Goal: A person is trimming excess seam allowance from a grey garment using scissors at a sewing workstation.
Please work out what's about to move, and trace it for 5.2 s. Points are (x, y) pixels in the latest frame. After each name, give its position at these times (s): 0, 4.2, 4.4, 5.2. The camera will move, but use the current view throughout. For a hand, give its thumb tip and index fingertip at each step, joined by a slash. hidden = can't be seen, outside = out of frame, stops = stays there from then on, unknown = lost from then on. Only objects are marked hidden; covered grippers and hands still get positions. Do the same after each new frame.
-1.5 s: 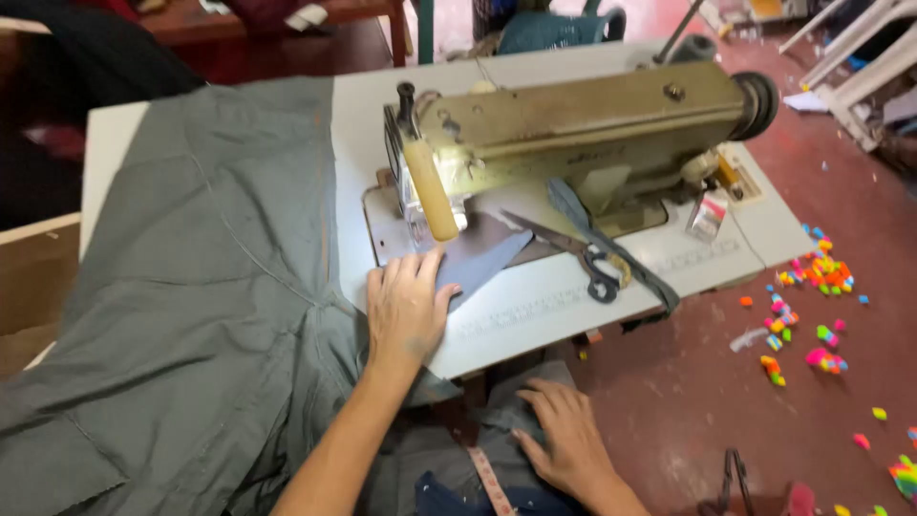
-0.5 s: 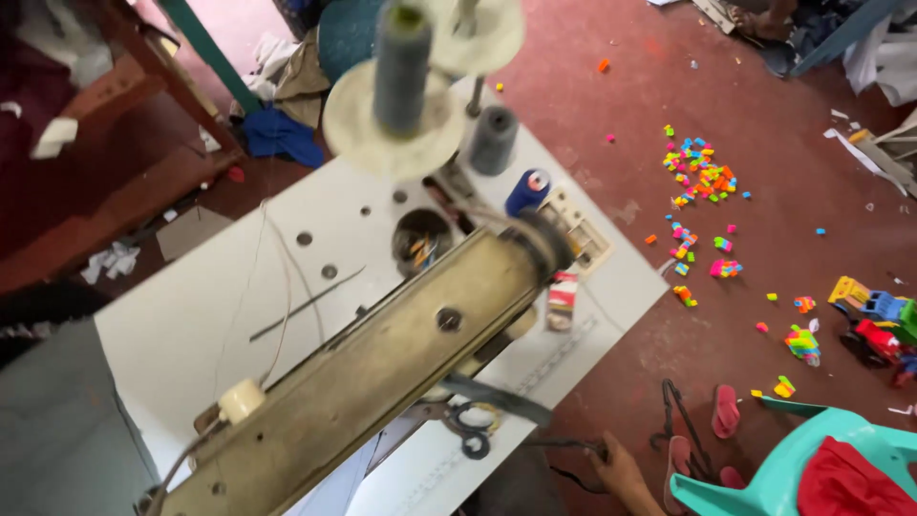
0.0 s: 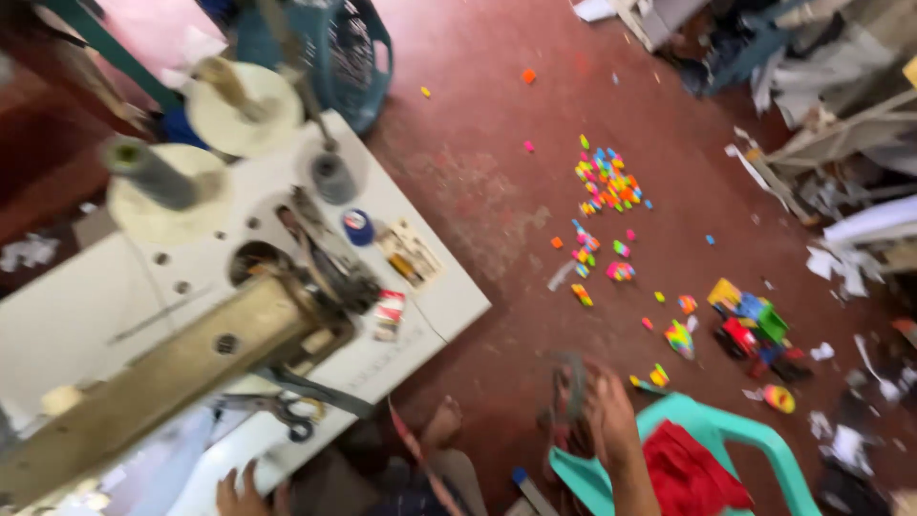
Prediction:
thin grey fabric scrap: (570, 390) (204, 116) (204, 116) hidden

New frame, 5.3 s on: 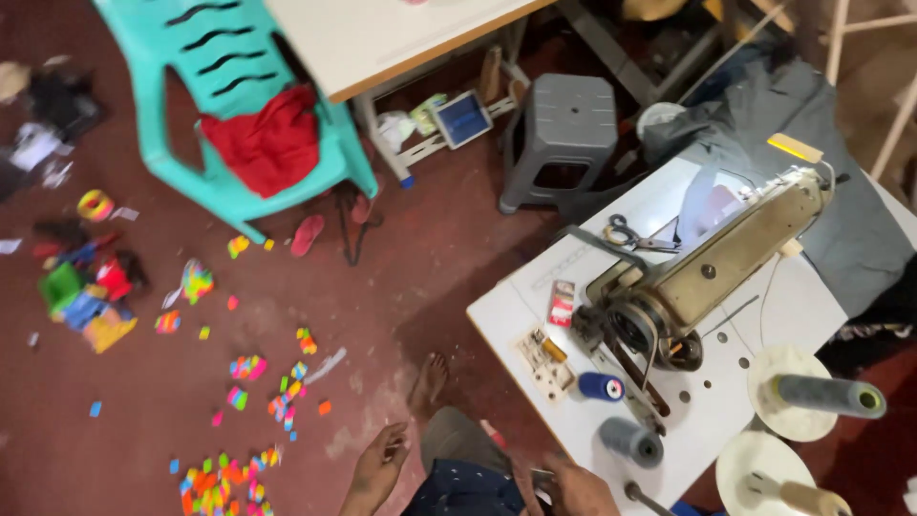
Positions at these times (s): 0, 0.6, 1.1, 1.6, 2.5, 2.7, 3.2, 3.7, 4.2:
blue-grey tapered fabric piece: (698, 201) (698, 201) (698, 201) (698, 201) (700, 206) (702, 208) (712, 198) (711, 195) (720, 194)
orange tailor's chalk: hidden (483, 55) (597, 202) (648, 222) (681, 233) (679, 234) (676, 235) (674, 235) (668, 235)
metal ruler: hidden (459, 40) (672, 76) (719, 203) (729, 200) (720, 190) stops
left hand: (407, 443)/(406, 425) (435, 132)/(442, 137) (625, 101)/(631, 100) (679, 217)/(690, 223) (709, 192)/(723, 196) (716, 190)/(720, 189) (727, 179)/(736, 189) (734, 177)/(737, 182) (743, 179)/(742, 177)
right hand: (528, 496)/(539, 474) (469, 40)/(472, 51) (608, 199)/(605, 206) (654, 223)/(652, 233) (680, 227)/(692, 236) (680, 232)/(688, 238) (712, 187)/(722, 193) (669, 233)/(678, 240) (667, 230)/(665, 238)

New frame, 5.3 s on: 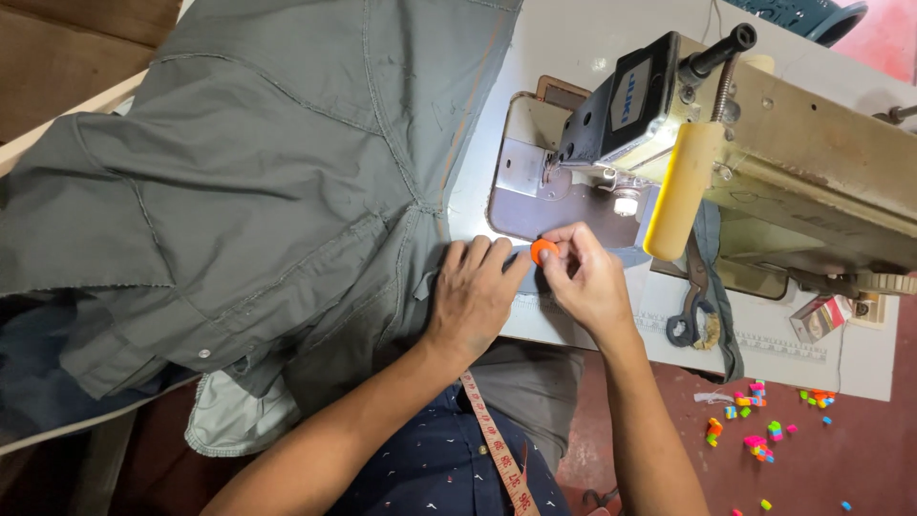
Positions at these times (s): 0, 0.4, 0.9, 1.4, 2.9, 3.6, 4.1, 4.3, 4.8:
blue-grey tapered fabric piece: (533, 272) (540, 273) (552, 273) (540, 273) (526, 275) (583, 266) (565, 269) (560, 271) (549, 267)
orange tailor's chalk: (543, 251) (570, 247) (583, 243) (535, 260) (643, 308) stops
left hand: (514, 264)/(521, 264) (515, 262)/(507, 256) (514, 260)/(525, 264) (516, 272)/(522, 278) (494, 269)/(493, 270) (505, 295)/(517, 261) (505, 275)/(502, 276) (501, 272)/(500, 279) (499, 266)/(499, 276)
right hand: (546, 254)/(549, 240) (578, 245)/(583, 230) (588, 245)/(597, 228) (544, 266)/(533, 259) (551, 262)/(553, 250) (519, 285)/(521, 269) (531, 274)/(529, 274) (526, 273)/(533, 271) (512, 285)/(516, 283)

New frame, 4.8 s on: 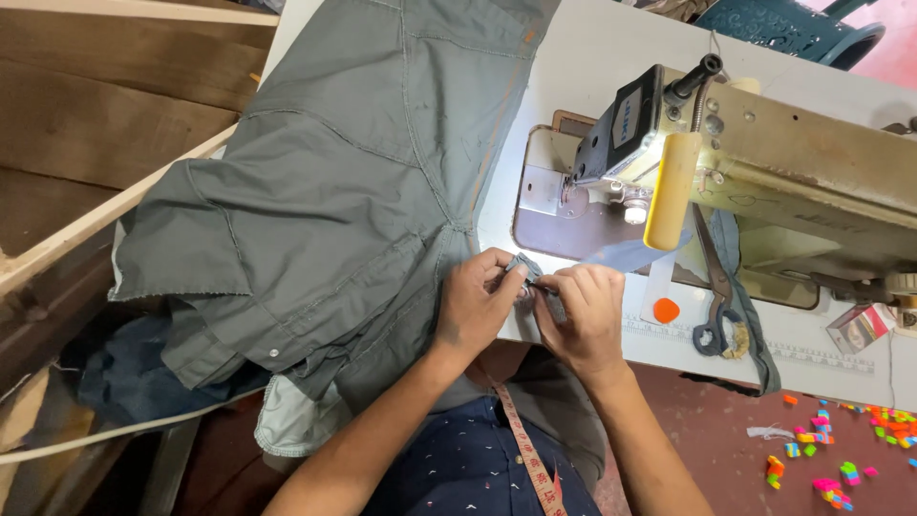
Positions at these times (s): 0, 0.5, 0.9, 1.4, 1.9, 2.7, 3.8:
blue-grey tapered fabric piece: (570, 269) (512, 229) (522, 248) (512, 231) (510, 219) (517, 227) (515, 229)
large black-handled tailor scissors: (719, 287) (719, 287) (719, 287) (719, 287) (719, 287) (720, 293) (618, 417)
left hand: (524, 268)/(524, 278) (462, 195)/(466, 202) (474, 149)/(468, 157) (557, 282)/(556, 269) (569, 308)/(546, 230) (565, 331)/(565, 296) (564, 323)/(566, 303)
right hand: (536, 286)/(540, 283) (557, 269)/(558, 265) (568, 335)/(570, 325) (558, 353)/(561, 326) (749, 368)/(763, 351) (717, 347)/(731, 330) (652, 474)/(637, 477)

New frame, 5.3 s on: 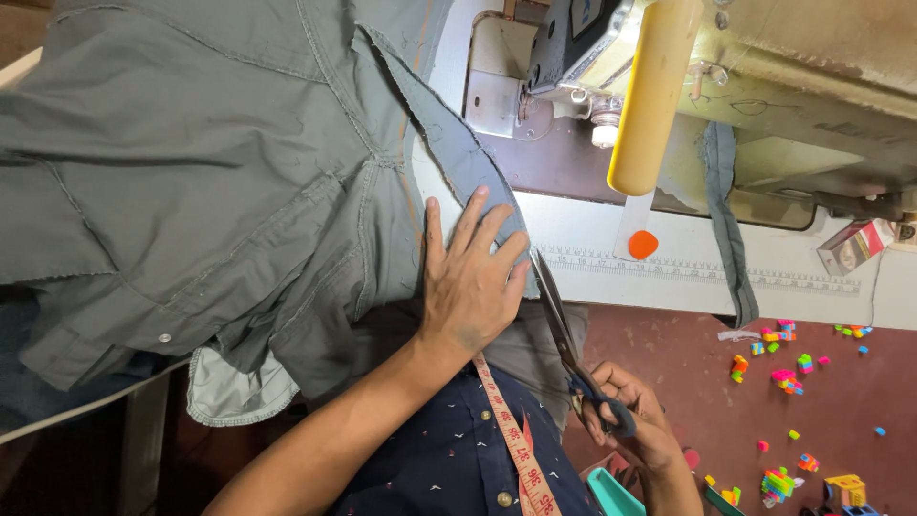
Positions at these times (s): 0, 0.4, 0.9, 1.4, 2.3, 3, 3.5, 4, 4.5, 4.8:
blue-grey tapered fabric piece: (461, 158) (458, 157) (461, 157) (455, 160) (451, 174) (481, 216) (520, 243) (536, 234) (539, 227) (521, 203)
large black-handled tailor scissors: (573, 364) (569, 365) (603, 340) (594, 236) (556, 285) (626, 257) (640, 198) (655, 182) (552, 276) (561, 244)
left hand: (524, 263)/(522, 250) (522, 265)/(521, 245) (517, 271)/(519, 248) (524, 264)/(519, 238) (506, 275)/(523, 239) (526, 239)/(515, 238) (495, 261)/(496, 245) (470, 273)/(471, 248) (502, 248)/(501, 236) (499, 270)/(489, 226)
right hand: (602, 407)/(592, 396) (596, 410)/(587, 395) (606, 369)/(604, 362) (587, 240)/(614, 212) (536, 289)/(548, 281) (600, 259)/(606, 245) (611, 198)/(625, 196) (631, 173)/(643, 166) (543, 290)/(533, 258) (552, 257)/(539, 216)

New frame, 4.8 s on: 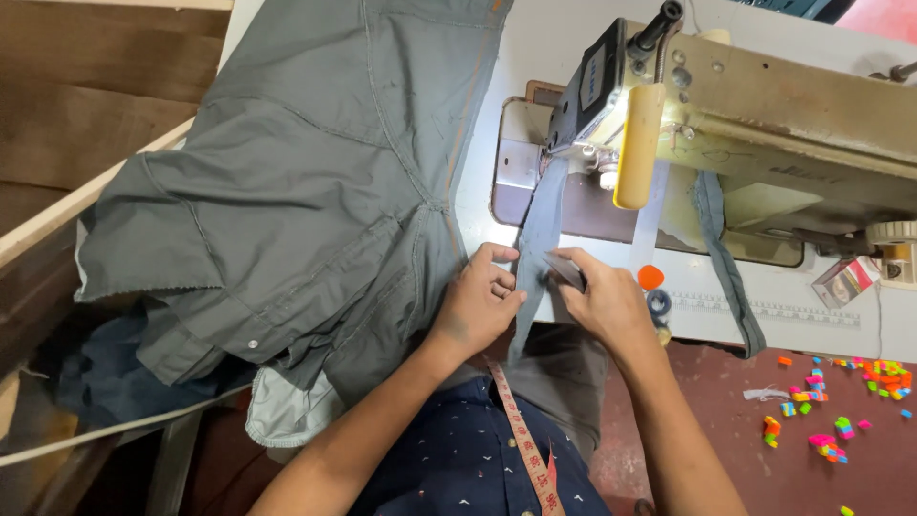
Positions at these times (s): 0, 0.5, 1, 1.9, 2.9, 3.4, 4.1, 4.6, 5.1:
blue-grey tapered fabric piece: (537, 241) (543, 238) (557, 235) (558, 231) stops
large black-handled tailor scissors: (573, 275) (583, 281) (595, 329) (605, 325) (609, 349) (604, 347) stops
left hand: (520, 297)/(511, 261) (526, 301)/(526, 304) (557, 307)/(556, 307) (564, 310)/(562, 306) (567, 305)/(567, 314) (566, 309)/(567, 317) stops
right hand: (565, 288)/(553, 254) (554, 290)/(563, 262) (567, 326)/(575, 326) (597, 321)/(590, 330) (588, 344)/(614, 360) (583, 342)/(608, 357) (591, 339)/(591, 349) (586, 345)/(592, 354) (582, 342)/(590, 351)

